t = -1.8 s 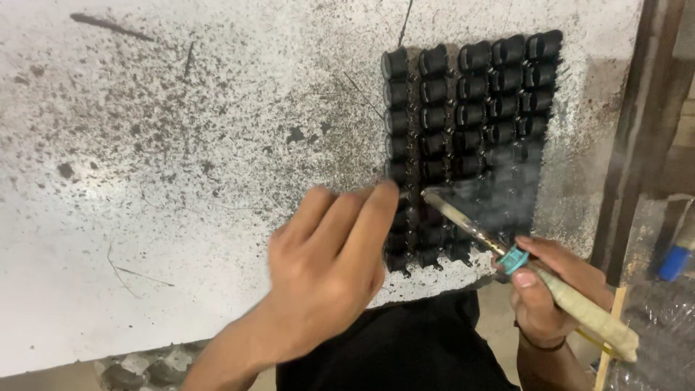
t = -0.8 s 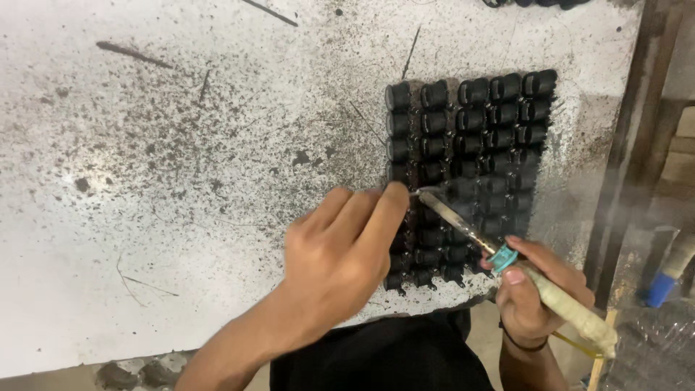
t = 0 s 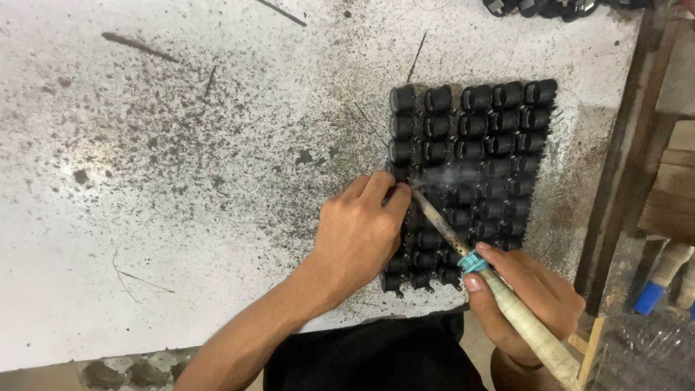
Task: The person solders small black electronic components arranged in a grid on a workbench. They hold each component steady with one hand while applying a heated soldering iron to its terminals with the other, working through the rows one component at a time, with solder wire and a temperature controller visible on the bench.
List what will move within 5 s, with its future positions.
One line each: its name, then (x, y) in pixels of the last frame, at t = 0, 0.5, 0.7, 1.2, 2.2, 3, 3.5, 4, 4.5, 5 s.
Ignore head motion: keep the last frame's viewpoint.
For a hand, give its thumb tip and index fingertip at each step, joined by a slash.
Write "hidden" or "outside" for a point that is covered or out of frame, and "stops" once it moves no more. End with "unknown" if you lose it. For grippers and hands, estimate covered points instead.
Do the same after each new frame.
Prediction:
soldering iron with teal collar: (484, 275) (484, 269) (518, 247) (508, 238) (516, 209) (526, 183) (518, 177) (521, 201) (507, 196) (486, 311)
thin solder wire: (407, 185) (403, 188) (411, 219) (408, 164) (413, 141) (411, 100) (423, 111) (399, 129) (411, 130) (379, 276)
left hand: (381, 220)/(396, 193) (381, 221)/(393, 199) (364, 225)/(400, 198) (380, 187)/(393, 166) (385, 158)/(398, 142) (382, 113)/(410, 83) (402, 136)/(406, 122) (372, 147)/(388, 125) (393, 146)/(399, 129) (360, 294)/(374, 277)
right hand: (471, 266)/(487, 243) (480, 267)/(493, 242) (513, 245)/(519, 218) (503, 232)/(509, 209) (514, 206)/(517, 183) (526, 182)/(528, 158) (506, 176)/(517, 151) (520, 195)/(524, 167) (503, 199)/(515, 171) (517, 323)/(487, 287)

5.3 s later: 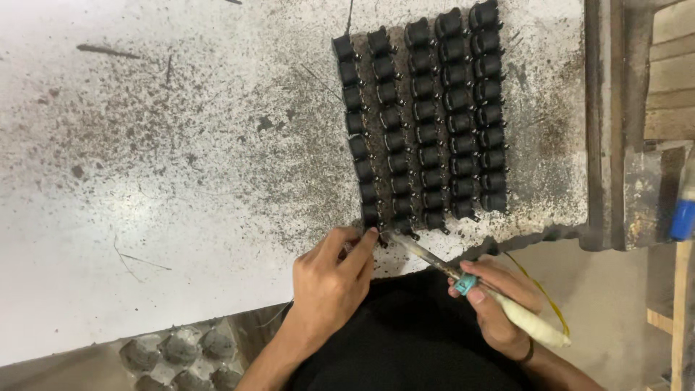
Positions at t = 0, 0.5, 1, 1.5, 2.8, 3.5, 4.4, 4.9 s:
soldering iron with teal collar: (475, 289) (472, 295) (469, 293) (469, 296) (474, 273) (474, 263) (466, 279) (477, 240)
thin solder wire: (378, 234) (377, 237) (377, 232) (378, 233) (376, 211) (379, 211) (381, 206) (378, 183)
left hand: (369, 251)/(375, 231) (368, 254)/(372, 235) (370, 250)/(374, 231) (371, 250)/(375, 230) (365, 229)/(373, 207) (366, 230)/(374, 209) (376, 233)/(374, 209) (354, 218)/(368, 179)
right hand: (476, 291)/(466, 263) (469, 292)/(462, 269) (469, 291)/(461, 266) (471, 294)/(463, 265) (474, 271)/(465, 247) (480, 263)/(467, 239) (469, 276)/(463, 253) (481, 240)/(470, 214)

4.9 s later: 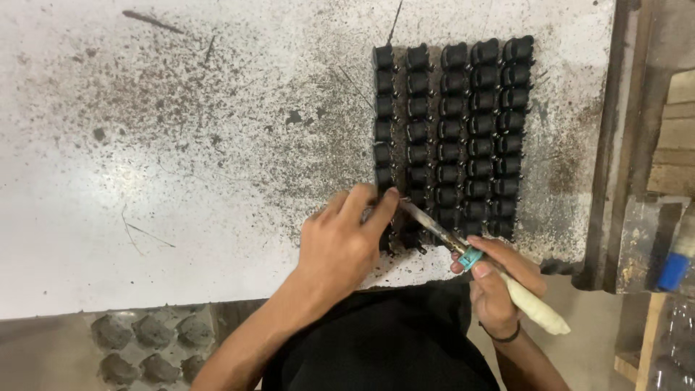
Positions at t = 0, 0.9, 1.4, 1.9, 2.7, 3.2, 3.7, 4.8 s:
soldering iron with teal collar: (479, 264) (482, 254) (478, 261) (481, 264) (478, 241) (483, 240) (488, 234) (549, 242)
thin solder wire: (397, 194) (391, 196) (391, 198) (392, 195) (390, 179) (393, 177) (394, 177) (345, 189)
left hand: (368, 224)/(389, 189) (374, 216)/(385, 197) (377, 213)/(386, 197) (377, 213)/(385, 197) (367, 201)/(383, 178) (377, 201)/(384, 182) (375, 198)/(383, 180) (307, 194)/(314, 188)
right hand: (483, 265)/(475, 238) (489, 254)/(478, 231) (486, 263)/(479, 238) (480, 268)/(473, 242) (481, 241)/(476, 217) (487, 240)/(477, 214) (497, 232)/(486, 209) (557, 248)/(545, 223)

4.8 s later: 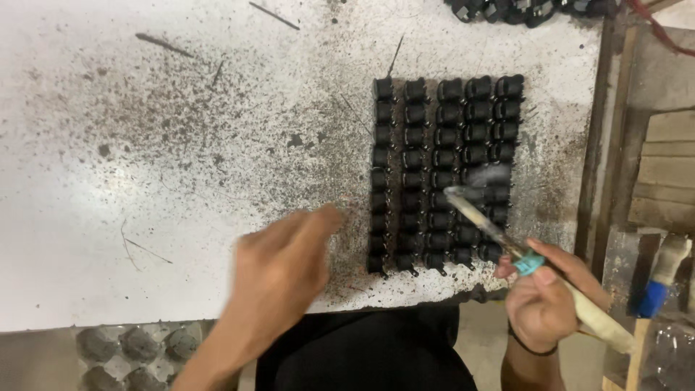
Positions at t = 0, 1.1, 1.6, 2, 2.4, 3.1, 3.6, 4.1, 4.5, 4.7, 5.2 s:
soldering iron with teal collar: (535, 268) (646, 272) stops
cream-handled soldering iron with green cord: hidden outside outside (567, 323) (494, 238) (475, 132) (466, 132) (466, 132) (471, 130) (467, 130) (498, 141)
thin solder wire: (343, 214) hidden (467, 368) (526, 362) (517, 303) (383, 85) (387, 86) (386, 88) (388, 86) (387, 81) (372, 77)
left hand: (306, 217)/(314, 212) (404, 311)/(401, 309) (460, 360)/(463, 358) (510, 356)/(518, 356) (506, 300)/(520, 295) (362, 99)/(377, 84) (376, 99)/(382, 94) (372, 98)/(377, 96) (374, 96)/(382, 91) (376, 94)/(381, 86) (368, 93)/(372, 85)
right hand: (542, 275)/(532, 250) outside outside (575, 357)/(559, 338) (484, 327)/(511, 260) (480, 133)/(477, 112) (472, 138)/(469, 118) (476, 135)/(474, 117) (477, 133)/(475, 115) (475, 134)/(473, 115) (504, 144)/(503, 125)

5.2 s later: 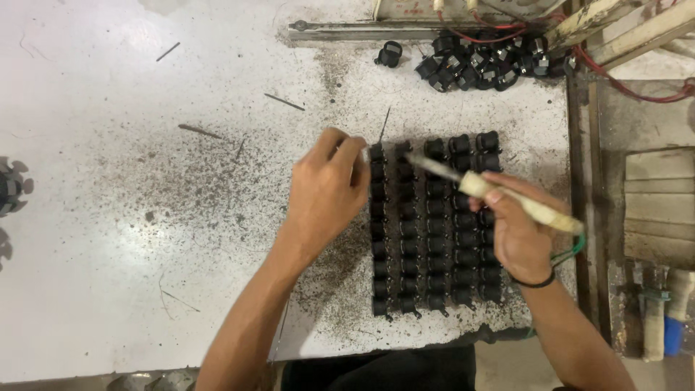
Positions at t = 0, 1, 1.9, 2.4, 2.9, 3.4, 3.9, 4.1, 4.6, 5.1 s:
cream-handled soldering iron with green cord: (483, 190) (466, 200) (463, 199) (464, 221) (466, 221) (468, 222) (469, 219) (480, 239) (467, 247) (463, 253)
thin solder wire: (366, 144) (386, 167) (386, 160) (387, 185) (389, 186) (386, 188) (387, 180) (379, 197) (391, 207) (387, 209)
left hand: (364, 157)/(367, 151) (373, 179)/(382, 170) (376, 171)/(377, 168) (375, 195)/(382, 188) (376, 193)/(380, 191) (376, 196)/(383, 190) (383, 184)/(379, 188) (366, 204)/(373, 196) (377, 218)/(383, 207) (374, 220)/(382, 211)
right hand: (489, 192)/(486, 176) (472, 202)/(466, 188) (477, 201)/(473, 186) (474, 224)/(470, 211) (476, 223)/(470, 210) (477, 223)/(473, 209) (486, 221)/(482, 207) (495, 239)/(491, 222) (477, 251)/(473, 236) (474, 254)/(471, 239)

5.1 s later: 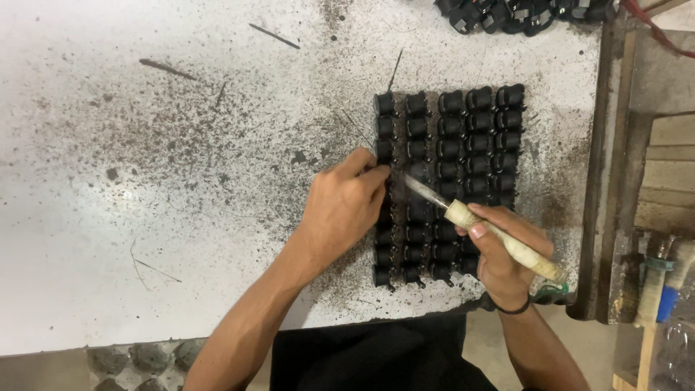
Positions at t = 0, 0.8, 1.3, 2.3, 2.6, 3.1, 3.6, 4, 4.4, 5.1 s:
cream-handled soldering iron with green cord: (469, 219) (504, 215) (467, 241) (474, 239) (529, 229) (494, 144) (490, 148) (500, 146) (495, 146) (494, 164)
thin solder wire: (390, 171) (382, 173) (390, 191) (390, 188) (387, 194) (412, 98) (415, 99) (416, 104) (415, 98) (414, 122)
left hand: (375, 182)/(384, 172) (373, 181)/(375, 174) (381, 208)/(385, 194) (374, 205)/(382, 191) (373, 211)/(383, 201) (394, 106)/(413, 93) (400, 111)/(409, 105) (409, 111)/(408, 110) (402, 110)/(408, 104) (398, 135)/(409, 122)
right hand: (480, 221)/(479, 204) (506, 226)/(500, 210) (475, 247)/(471, 227) (478, 248)/(478, 230) (540, 239)/(538, 219) (503, 145)/(500, 128) (497, 149)/(496, 133) (507, 150)/(506, 136) (502, 150)/(501, 135) (498, 165)/(498, 149)

